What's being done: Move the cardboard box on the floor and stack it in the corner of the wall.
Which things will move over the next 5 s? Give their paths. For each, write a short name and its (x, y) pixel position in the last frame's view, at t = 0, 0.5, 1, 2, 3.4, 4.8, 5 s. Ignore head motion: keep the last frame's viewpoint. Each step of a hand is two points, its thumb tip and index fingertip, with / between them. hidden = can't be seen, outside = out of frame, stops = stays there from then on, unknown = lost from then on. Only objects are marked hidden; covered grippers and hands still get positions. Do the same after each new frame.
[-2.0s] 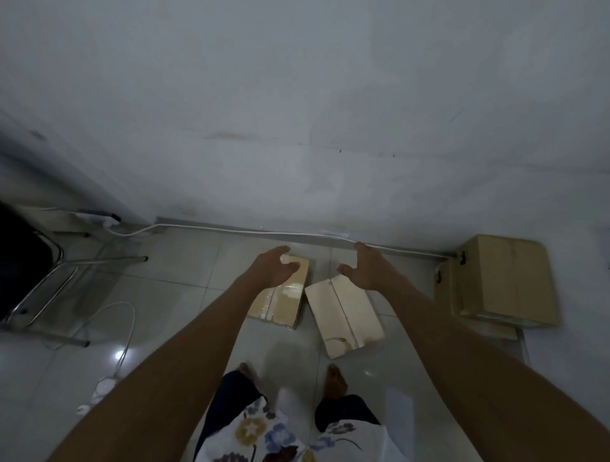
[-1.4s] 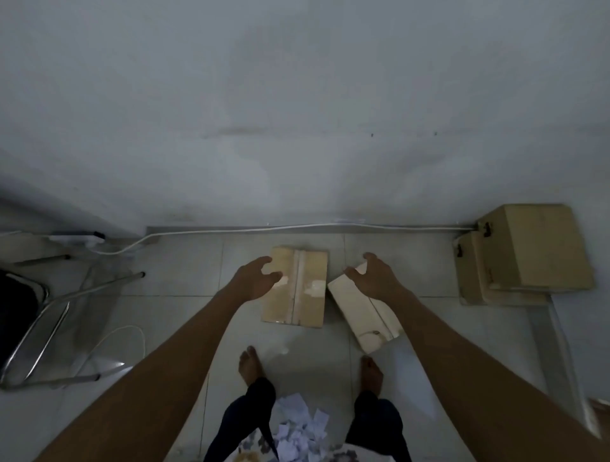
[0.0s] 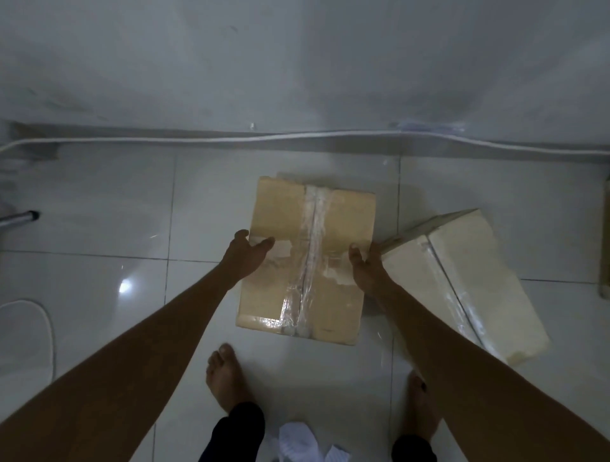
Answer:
brown taped cardboard box: (307, 261) (307, 260) (298, 264) (381, 351) hidden hidden hidden
left hand: (273, 238)/(246, 232) (273, 242)/(265, 243) (258, 251)/(258, 254) (301, 346)/(265, 323) unknown
right hand: (351, 243)/(364, 241) (340, 245)/(363, 235) (333, 249)/(358, 234) (526, 350)/(567, 298) unknown

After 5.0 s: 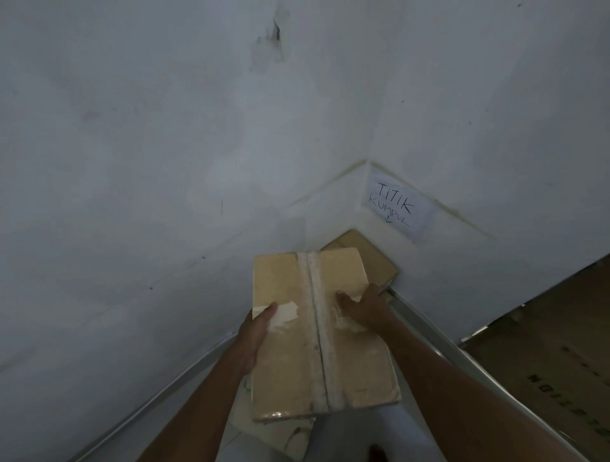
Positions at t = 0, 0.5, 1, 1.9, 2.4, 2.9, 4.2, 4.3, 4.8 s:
brown taped cardboard box: (317, 330) (356, 307) (375, 291) (377, 259) (362, 258) (356, 260) (364, 243) stops
left hand: (278, 302)/(278, 308) (316, 290)/(315, 297) (335, 276)/(332, 285) (348, 253)/(346, 260) (337, 255)/(336, 260) (334, 259)/(331, 262) (347, 238)/(338, 247) (345, 242)/(337, 248) (341, 248)/(330, 254)
right hand: (338, 290)/(366, 289) (366, 267)/(388, 263) (380, 253)/(399, 248) (379, 233)/(392, 228) (364, 237)/(374, 232) (359, 248)/(368, 235) (385, 240)/(410, 254) (385, 240)/(410, 253) (381, 242)/(410, 243)

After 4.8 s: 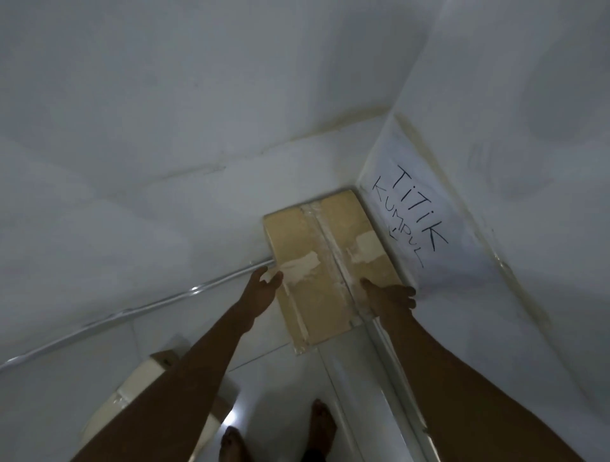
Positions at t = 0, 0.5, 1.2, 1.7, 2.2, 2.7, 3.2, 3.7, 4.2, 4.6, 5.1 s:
left hand: (281, 272)/(266, 268) (224, 263)/(210, 244) outside outside outside unknown
right hand: (360, 278)/(412, 294) (287, 256)/(354, 237) (23, 320)/(181, 219) outside/(106, 318) outside unknown

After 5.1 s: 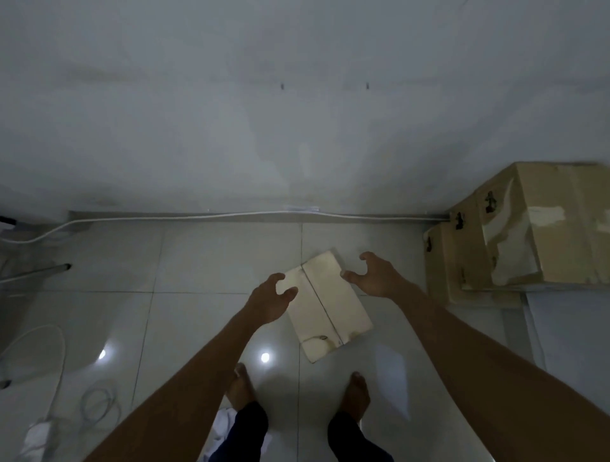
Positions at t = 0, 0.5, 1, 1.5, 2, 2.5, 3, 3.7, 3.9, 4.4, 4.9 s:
pale stained cardboard box: (323, 306) (323, 306) (321, 307) (295, 297) (296, 296) (308, 286) (326, 265) (371, 222) (366, 220) (441, 237) (561, 240)
left hand: (296, 288)/(282, 276) (286, 310)/(272, 306) (301, 308)/(288, 309) (270, 294)/(263, 287) (267, 296)/(264, 293) (274, 286)/(271, 282) (276, 252)/(269, 251) (267, 180)/(260, 188) (256, 179)/(256, 187) (341, 178)/(327, 195) (473, 185)/(437, 202)
right hand: (340, 273)/(361, 256) (333, 292)/(353, 278) (330, 291)/(352, 283) (309, 295)/(328, 292) (312, 295)/(331, 288) (327, 285)/(349, 275) (356, 264)/(389, 255) (453, 184)/(517, 195) (450, 178)/(522, 187) (537, 189)/(593, 200) outside

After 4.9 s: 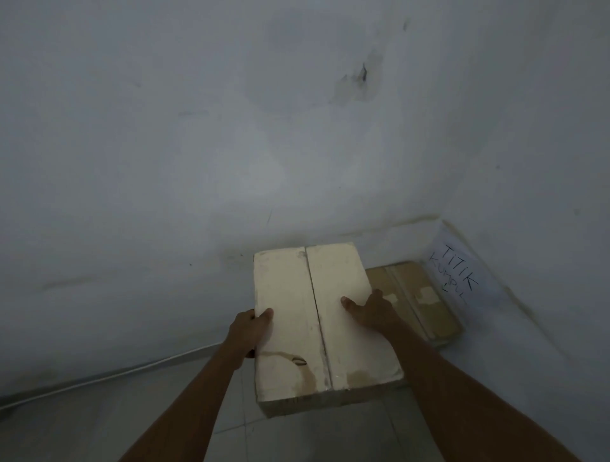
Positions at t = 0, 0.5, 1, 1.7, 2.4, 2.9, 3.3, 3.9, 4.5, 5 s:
pale stained cardboard box: (320, 322) (346, 311) (381, 299) (407, 287) (407, 288) (419, 282) stops
left hand: (268, 306)/(265, 316) (302, 292)/(296, 301) (344, 286)/(334, 294) (379, 284)/(371, 290) (380, 291)/(375, 295) (391, 282)/(385, 287) (395, 281)/(387, 286) (386, 256)/(368, 254) (329, 248)/(315, 244) (292, 293)/(277, 289)
right hand: (344, 294)/(376, 294) (368, 290)/(402, 292) (401, 281)/(430, 283) (424, 273)/(443, 273) (438, 288)/(469, 298) (453, 289)/(476, 316) (454, 289)/(480, 314) (432, 264)/(458, 261) (371, 239)/(383, 224) (336, 272)/(346, 250)

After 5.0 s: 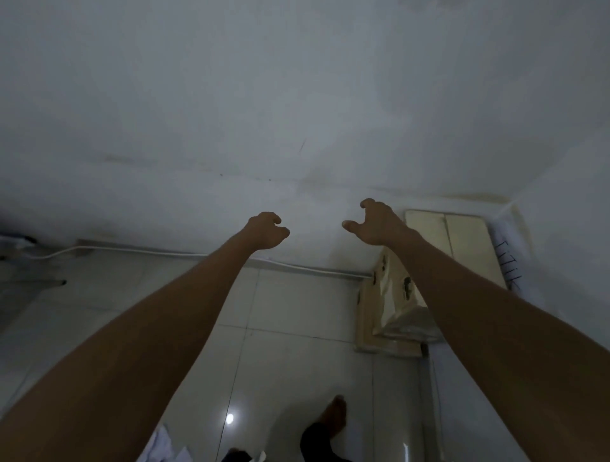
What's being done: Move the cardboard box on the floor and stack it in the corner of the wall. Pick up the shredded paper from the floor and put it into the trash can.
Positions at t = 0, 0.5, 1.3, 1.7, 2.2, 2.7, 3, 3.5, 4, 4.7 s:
pile of torn white paper: (162, 448) (162, 448) (162, 448) (162, 448) (162, 448) (162, 448) (162, 448) (162, 448) outside outside
left hand: (289, 229)/(278, 220) (159, 309)/(153, 296) (50, 416)/(44, 410) (62, 461)/(54, 457) outside outside outside outside outside outside
right hand: (342, 221)/(364, 203) (221, 292)/(246, 262) (97, 378)/(118, 333) (95, 413)/(110, 367) outside/(47, 460) outside outside outside outside outside

